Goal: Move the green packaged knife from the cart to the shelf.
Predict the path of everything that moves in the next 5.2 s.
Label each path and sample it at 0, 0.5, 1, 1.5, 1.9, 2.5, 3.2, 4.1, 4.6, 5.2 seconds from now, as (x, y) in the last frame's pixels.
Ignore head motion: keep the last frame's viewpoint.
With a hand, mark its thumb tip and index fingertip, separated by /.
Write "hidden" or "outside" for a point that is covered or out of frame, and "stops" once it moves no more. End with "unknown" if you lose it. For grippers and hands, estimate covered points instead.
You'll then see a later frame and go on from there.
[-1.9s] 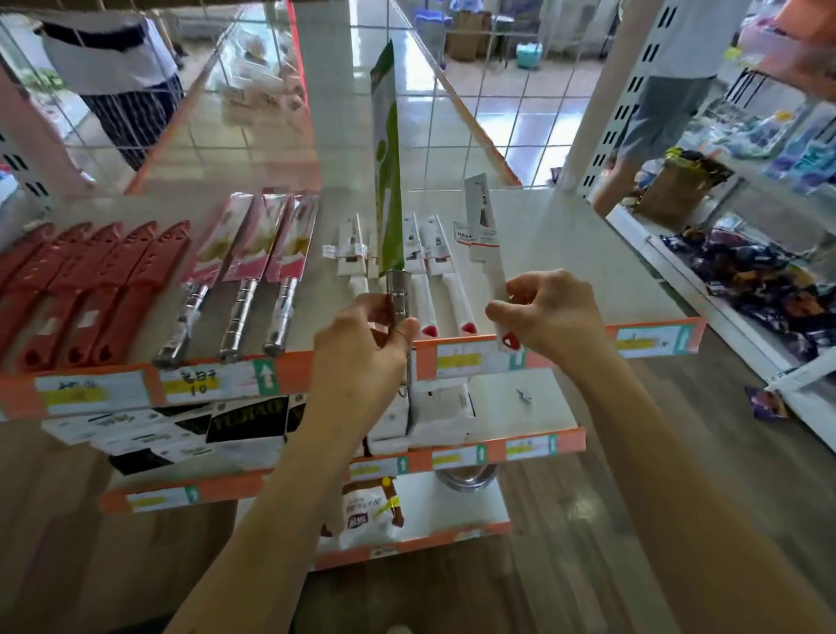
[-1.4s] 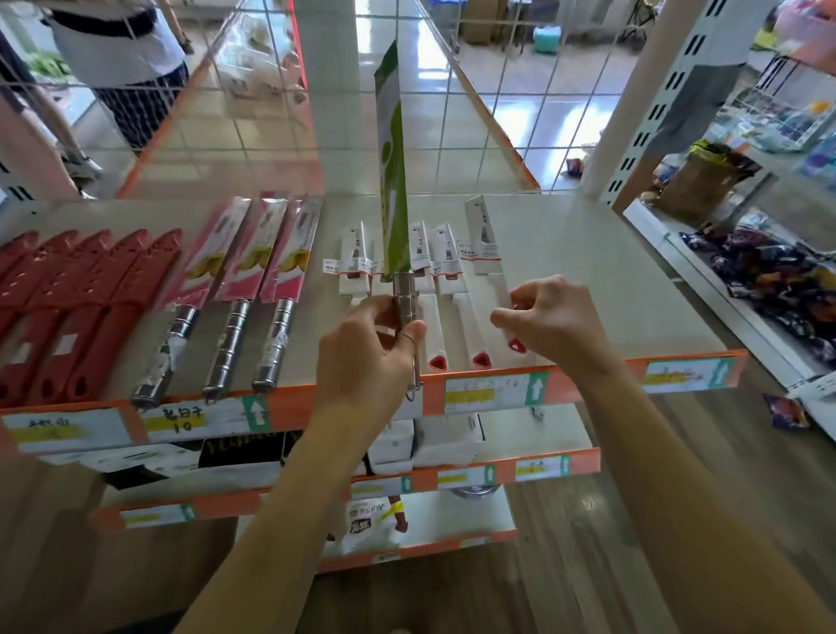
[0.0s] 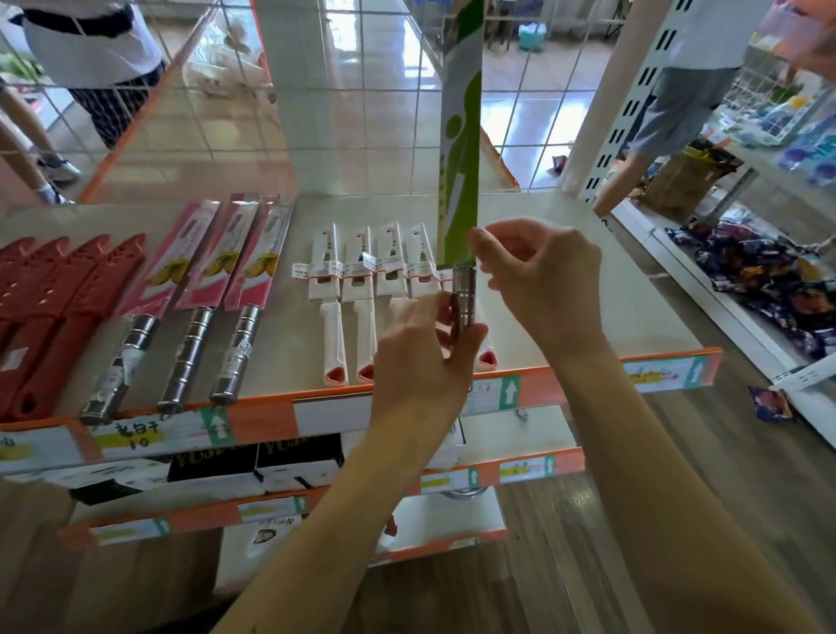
green packaged knife with steel handle: (458, 203) (493, 240) (510, 245) (504, 259) (504, 266) (501, 272) (505, 272) (475, 288) (475, 288) hidden
left hand: (481, 313)/(462, 294) (522, 316)/(498, 288) (504, 341)/(485, 321) (500, 344)/(485, 328) (499, 344)/(483, 325) (498, 341)/(483, 324) (495, 343)/(480, 332) (53, 581)/(53, 477) outside outside
right hand: (471, 219)/(475, 226) (506, 237)/(496, 238) (524, 242)/(518, 244) (518, 249)/(515, 253) (517, 255)/(517, 258) (515, 262)/(517, 267) (494, 269)/(504, 252) (156, 505)/(208, 440) outside outside

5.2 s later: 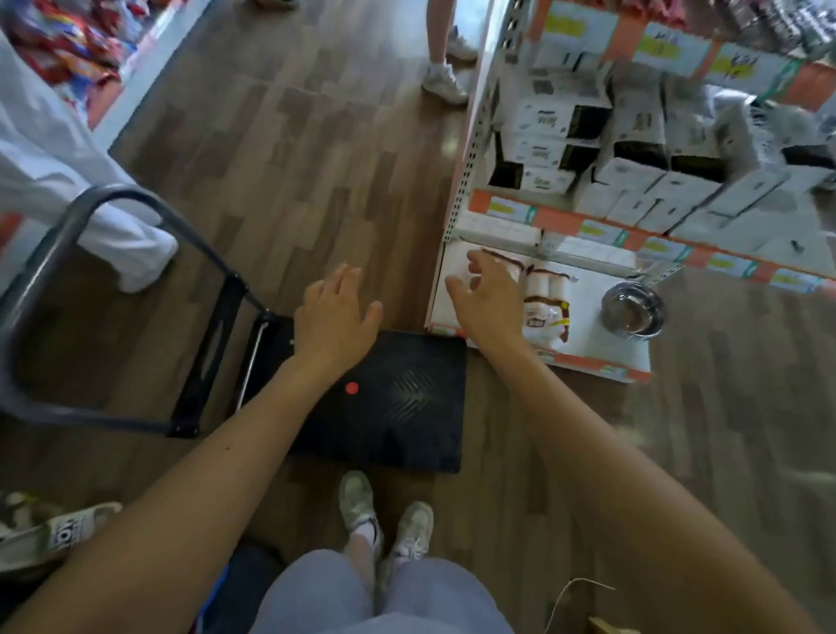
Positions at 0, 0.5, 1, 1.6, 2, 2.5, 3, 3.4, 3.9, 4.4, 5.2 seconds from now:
green packaged knife with steel handle: hidden (293, 386) (293, 386) (293, 386) (293, 386) (293, 389) (319, 393) (355, 364) (432, 318) (571, 258) (739, 186)
left hand: (375, 300)/(352, 267) (286, 337)/(268, 314) (267, 390)/(256, 375) (263, 427)/(258, 409) (268, 432)/(264, 414) (270, 438)/(269, 420) (287, 430)/(283, 411) (327, 392)/(320, 369) (388, 355)/(378, 321) (499, 306)/(480, 255) (652, 208)/(661, 144)
right hand: (449, 272)/(468, 250) (357, 326)/(376, 307) (303, 389)/(318, 378) (282, 424)/(299, 421) (273, 422)/(286, 421) (281, 425)/(290, 423) (307, 425)/(312, 425) (348, 402)/(351, 399) (422, 369)/(428, 364) (556, 329)/(559, 325) (707, 260)/(711, 259)

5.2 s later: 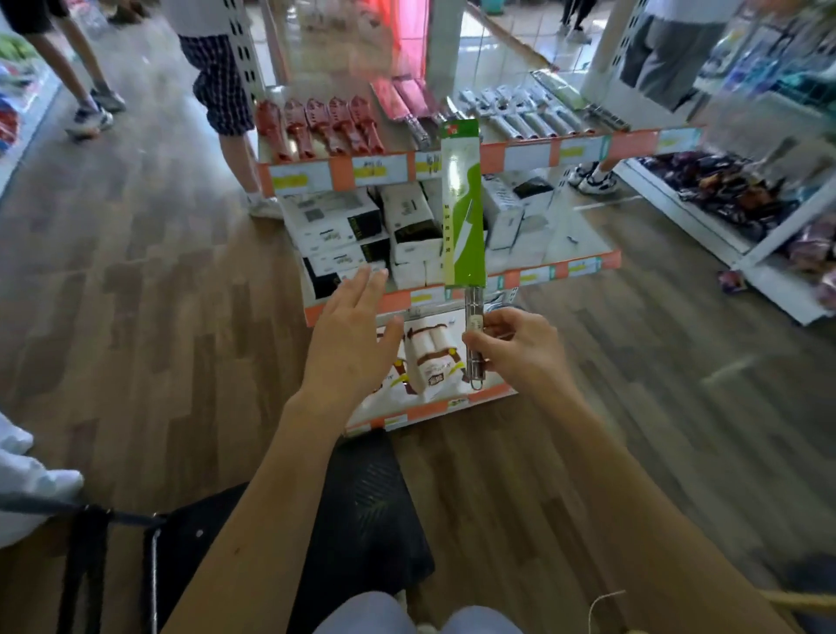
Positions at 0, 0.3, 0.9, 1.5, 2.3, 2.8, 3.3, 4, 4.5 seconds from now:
green packaged knife with steel handle: (466, 255) (502, 224) (643, 150) (680, 111) (642, 73) (624, 82) (619, 91) (629, 87) (629, 87)
left hand: (400, 311)/(382, 259) (441, 272)/(428, 224) (593, 198)/(580, 161) (629, 136)/(618, 98) (615, 117)/(597, 117) (618, 115)/(594, 111) (616, 115)/(591, 113) (612, 114)/(584, 119) (564, 151)/(534, 134)
right hand: (464, 328)/(470, 322) (493, 294)/(500, 289) (635, 211)/(639, 207) (670, 158)/(677, 154) (637, 108)/(645, 109) (619, 111)/(625, 118) (615, 118)/(623, 130) (623, 105)/(624, 111) (589, 143)/(576, 131)

